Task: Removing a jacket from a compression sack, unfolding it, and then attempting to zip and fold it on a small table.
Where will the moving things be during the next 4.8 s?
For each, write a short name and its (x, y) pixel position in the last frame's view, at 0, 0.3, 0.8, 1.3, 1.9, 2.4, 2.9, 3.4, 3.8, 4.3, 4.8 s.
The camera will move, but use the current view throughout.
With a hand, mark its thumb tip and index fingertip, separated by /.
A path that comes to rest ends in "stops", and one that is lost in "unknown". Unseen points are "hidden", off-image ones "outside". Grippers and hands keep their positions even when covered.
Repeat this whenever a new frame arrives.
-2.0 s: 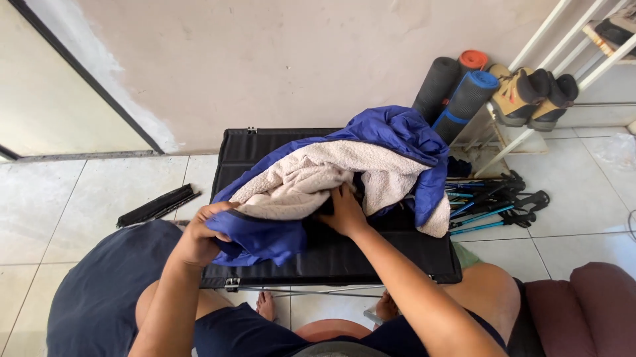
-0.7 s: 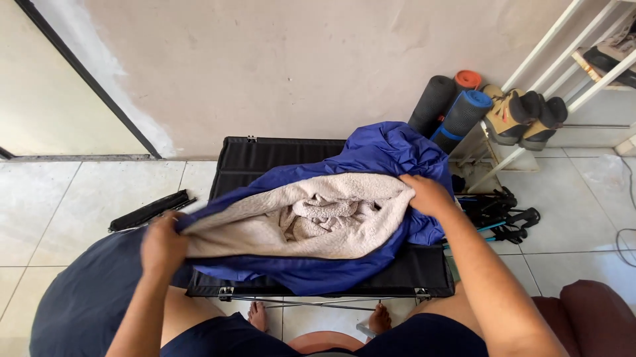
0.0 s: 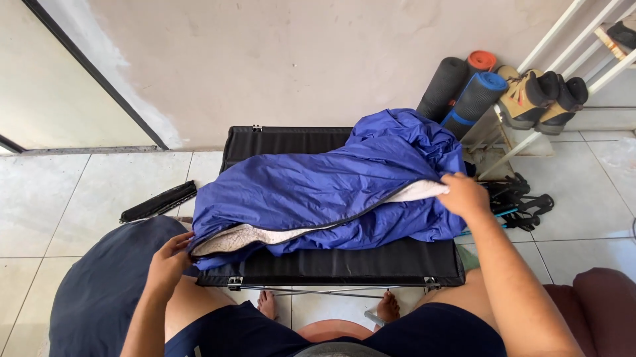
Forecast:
blue fleece-lined jacket: (333, 190) (336, 191) (341, 189) (338, 185) (339, 185) (351, 186) (340, 189) (335, 194) (333, 195) (334, 187) (337, 185)
left hand: (188, 254)/(192, 231) (206, 243)/(206, 223) (278, 229)/(281, 221) (250, 228)/(255, 223) (207, 234)/(195, 213) (213, 221)/(216, 210) (307, 247)/(308, 218) (239, 199)/(245, 200) (316, 226)/(322, 212) (237, 196)/(243, 178) (307, 216)/(319, 202)
right hand: (442, 192)/(443, 181) (442, 184)/(453, 173) (288, 242)/(292, 227) (271, 226)/(272, 239) (293, 222)/(291, 230) (317, 213)/(317, 220) (329, 225)/(329, 233) (394, 218)/(389, 224) (349, 226)/(348, 231) (394, 214)/(388, 217) (337, 221)/(337, 223)

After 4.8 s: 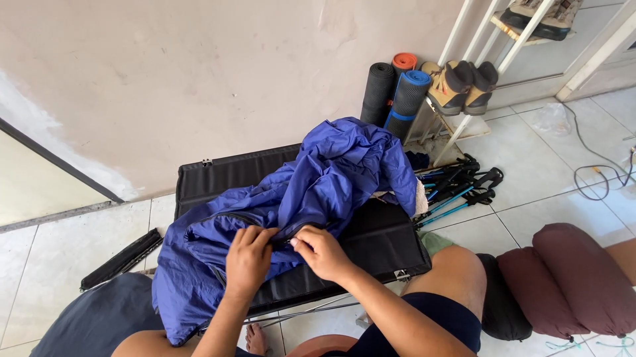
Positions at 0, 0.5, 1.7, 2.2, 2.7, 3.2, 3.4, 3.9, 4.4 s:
blue fleece-lined jacket: (288, 208) (283, 212) (282, 217) (278, 222) (277, 217) (282, 218) (281, 221) (277, 215) (285, 214)
left hand: (266, 245)/(274, 229) (153, 248)/(164, 233) (255, 244)/(259, 244) (242, 261)/(239, 251) (262, 274)/(267, 251) (213, 274)/(226, 253) (245, 297)/(242, 262) (236, 251)/(236, 239) (228, 252)/(222, 232)
right hand: (294, 244)/(295, 246) (325, 218)/(326, 221) (363, 185)/(374, 185) (332, 184)/(343, 183) (353, 233)/(354, 220) (395, 232)/(388, 226) (366, 231)/(370, 223) (365, 159)/(368, 156) (422, 220)/(430, 220)

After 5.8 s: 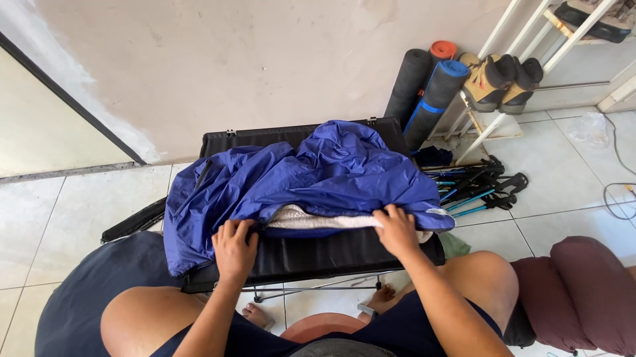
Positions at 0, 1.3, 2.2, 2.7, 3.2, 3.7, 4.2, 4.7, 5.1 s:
left hand: (256, 237)/(252, 227) (240, 237)/(248, 222) (263, 238)/(263, 222) (271, 237)/(270, 229) (272, 244)/(273, 230) (260, 227)/(265, 221) (228, 223)/(230, 198) (300, 227)/(303, 223) (327, 236)/(329, 223)
right hand: (376, 228)/(373, 215) (423, 212)/(427, 196) (348, 241)/(345, 219) (277, 245)/(288, 238) (282, 242)/(286, 242) (296, 230)/(301, 236) (363, 223)/(363, 231) (340, 233)/(340, 241) (342, 234)/(342, 245)

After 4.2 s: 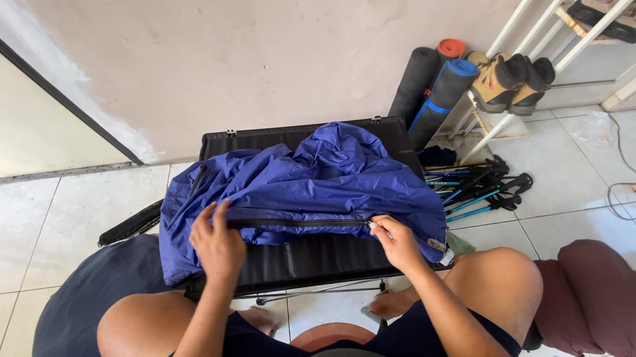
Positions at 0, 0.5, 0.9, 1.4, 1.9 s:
blue fleece-lined jacket: (300, 194) (302, 198) (302, 201) (283, 196) (286, 191)
left hand: (230, 228)/(233, 203) (305, 232)/(308, 229) (332, 243)/(335, 229) (280, 185)/(282, 179) (304, 215)/(313, 190)
right hand: (370, 229)/(370, 237) (347, 240)/(346, 247) (349, 241)/(348, 252) (392, 219)/(392, 228) (401, 211)/(396, 220)

